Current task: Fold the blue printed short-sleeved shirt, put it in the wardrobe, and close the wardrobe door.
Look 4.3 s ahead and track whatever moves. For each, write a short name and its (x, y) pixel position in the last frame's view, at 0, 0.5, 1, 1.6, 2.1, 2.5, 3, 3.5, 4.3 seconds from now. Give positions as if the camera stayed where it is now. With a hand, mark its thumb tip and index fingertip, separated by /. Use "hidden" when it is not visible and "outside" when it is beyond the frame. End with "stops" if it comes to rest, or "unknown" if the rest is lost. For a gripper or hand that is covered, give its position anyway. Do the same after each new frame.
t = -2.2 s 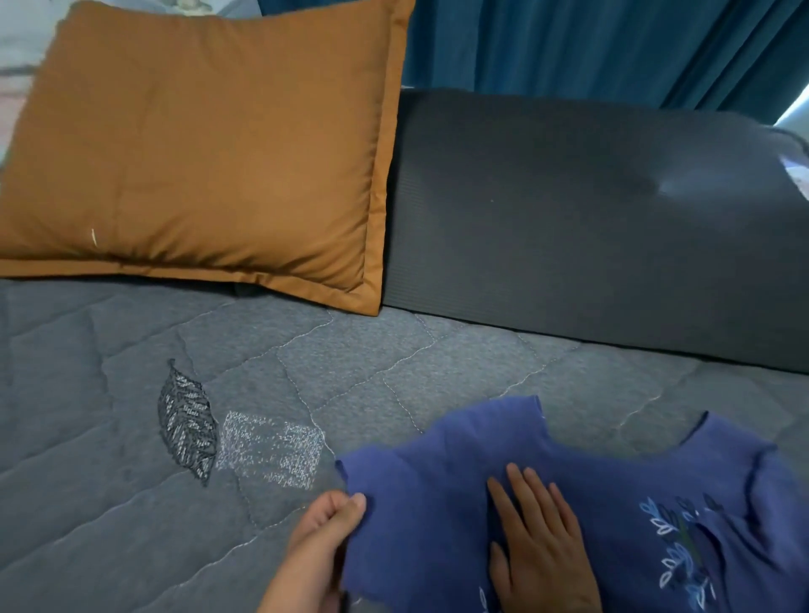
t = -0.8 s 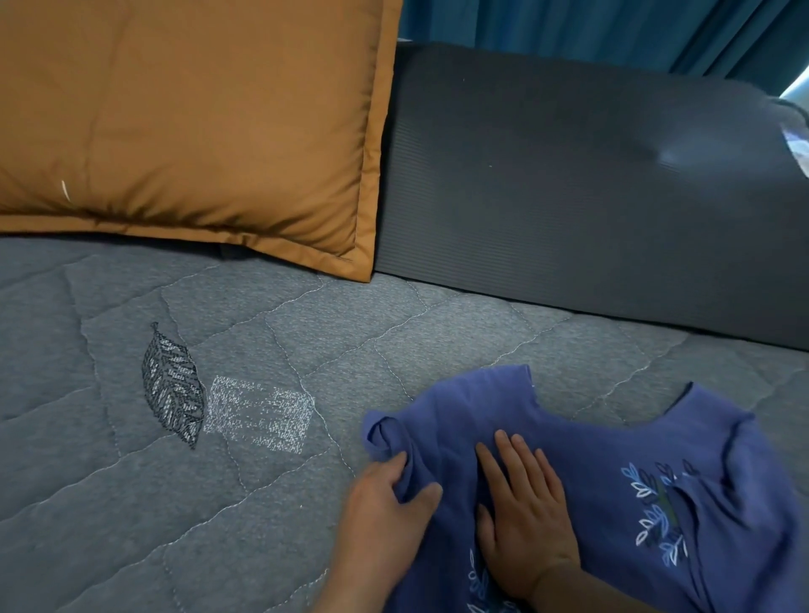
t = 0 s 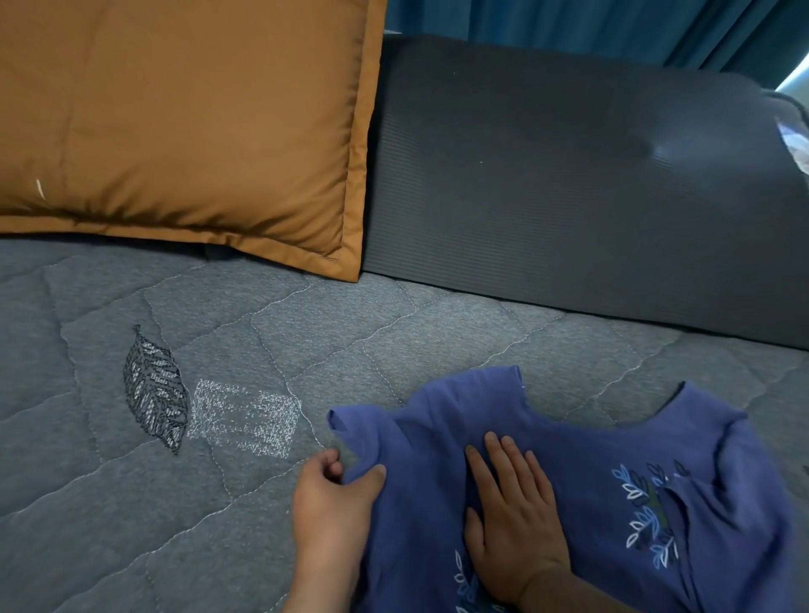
blue printed short-sleeved shirt: (592, 531) (590, 534) (593, 530) (593, 531) (593, 550) outside outside outside outside
left hand: (385, 471)/(350, 453) (374, 464)/(384, 446) (339, 442)/(348, 437) (455, 491)/(479, 469) (440, 554)/(418, 482) (437, 540)/(414, 468) outside outside unknown
right hand: (471, 514)/(474, 458) (469, 513)/(474, 457) (469, 516)/(474, 456) (468, 514)/(473, 450) (468, 516)/(472, 455) (537, 602)/(535, 532) outside outside unknown

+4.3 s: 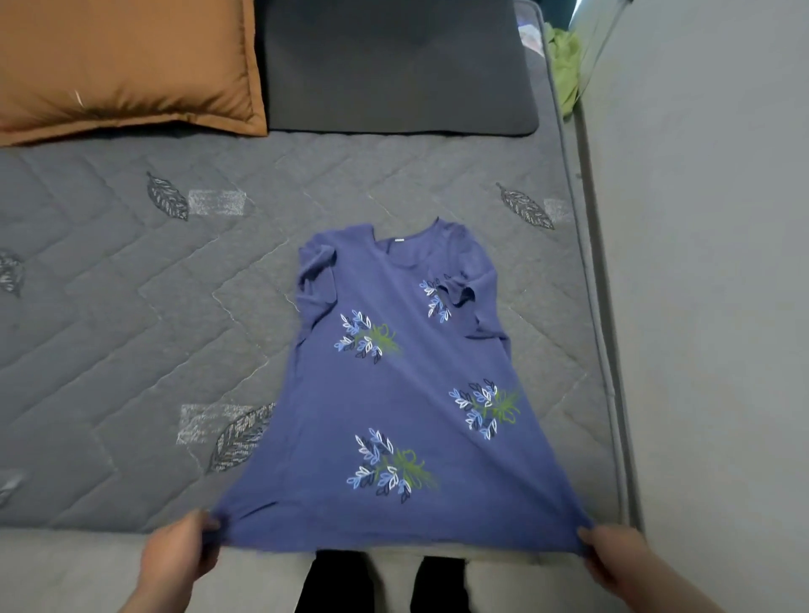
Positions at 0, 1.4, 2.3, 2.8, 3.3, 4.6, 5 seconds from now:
blue printed short-sleeved shirt: (402, 398) (403, 277) (405, 253) (408, 273) (407, 284) (420, 345) (403, 335)
left hand: (214, 521)/(213, 520) (282, 258)/(285, 226) (365, 271)/(362, 254) (374, 284)/(365, 270) (315, 334)/(340, 325) (386, 331)/(386, 295) (484, 338)/(489, 311)
right hand: (580, 543)/(585, 549) (522, 251)/(519, 239) (438, 264)/(443, 241) (442, 293)/(442, 283) (497, 339)/(474, 322) (502, 286)/(498, 310) (489, 368)/(491, 369)

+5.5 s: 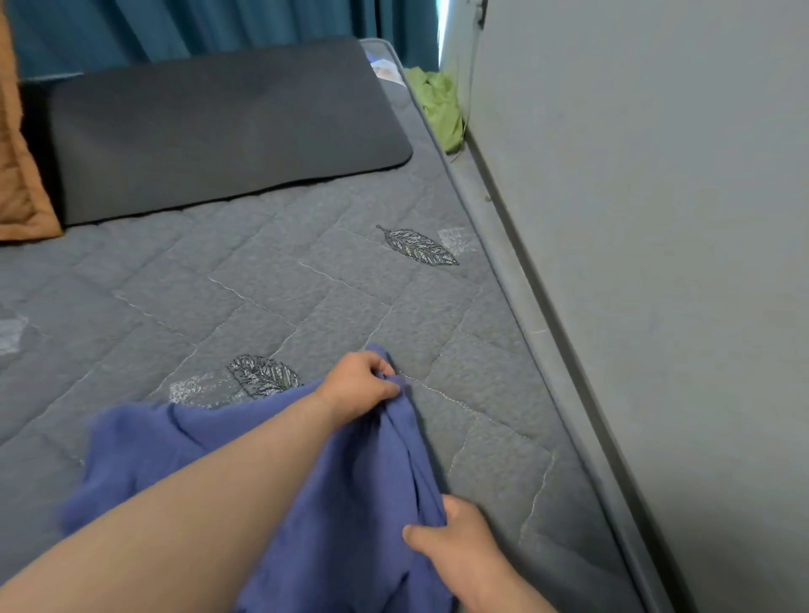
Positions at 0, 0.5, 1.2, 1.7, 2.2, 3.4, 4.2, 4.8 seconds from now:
blue printed short-sleeved shirt: (329, 506) (180, 524) (171, 548) outside outside outside hidden hidden
left hand: (395, 386)/(394, 383) (159, 442)/(173, 401) outside unknown
right hand: (408, 539)/(406, 527) (154, 610)/(128, 610) outside unknown

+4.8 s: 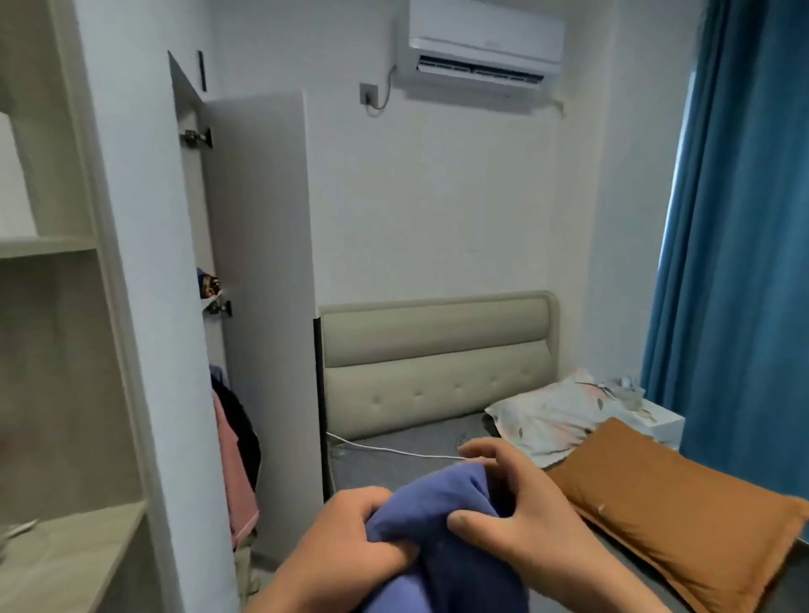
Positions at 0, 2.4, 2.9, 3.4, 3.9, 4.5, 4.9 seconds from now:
blue printed short-sleeved shirt: (442, 543) hidden hidden (170, 224) (162, 239) (154, 249) (167, 242)

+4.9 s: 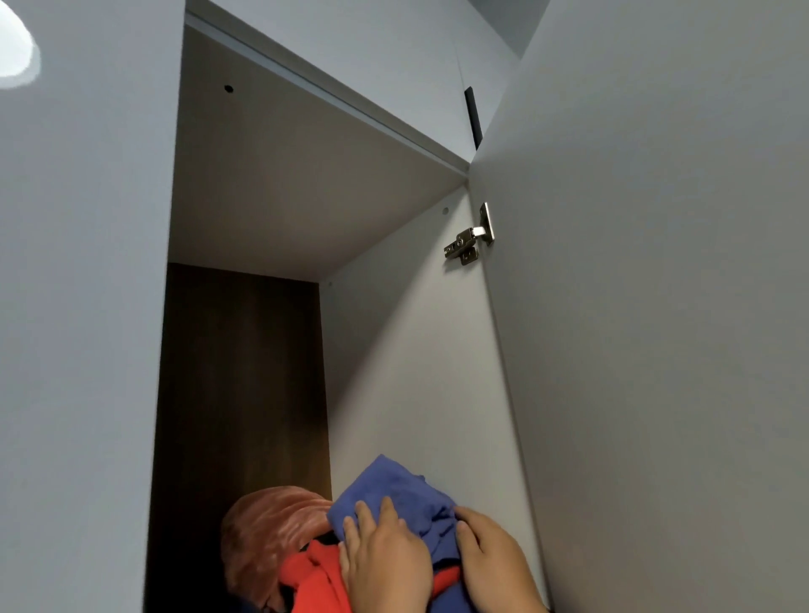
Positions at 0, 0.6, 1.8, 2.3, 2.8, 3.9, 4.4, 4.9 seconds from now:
blue printed short-sleeved shirt: (394, 503) (387, 531) (387, 531) (387, 531) (387, 531) hidden hidden hidden
white wardrobe door: (657, 341) (657, 341) (657, 341) (756, 545) (704, 540) (484, 573) (472, 560) (481, 555)
left hand: (398, 498)/(372, 471) outside/(433, 535) unknown
right hand: (461, 520)/(450, 500) outside/(508, 555) unknown

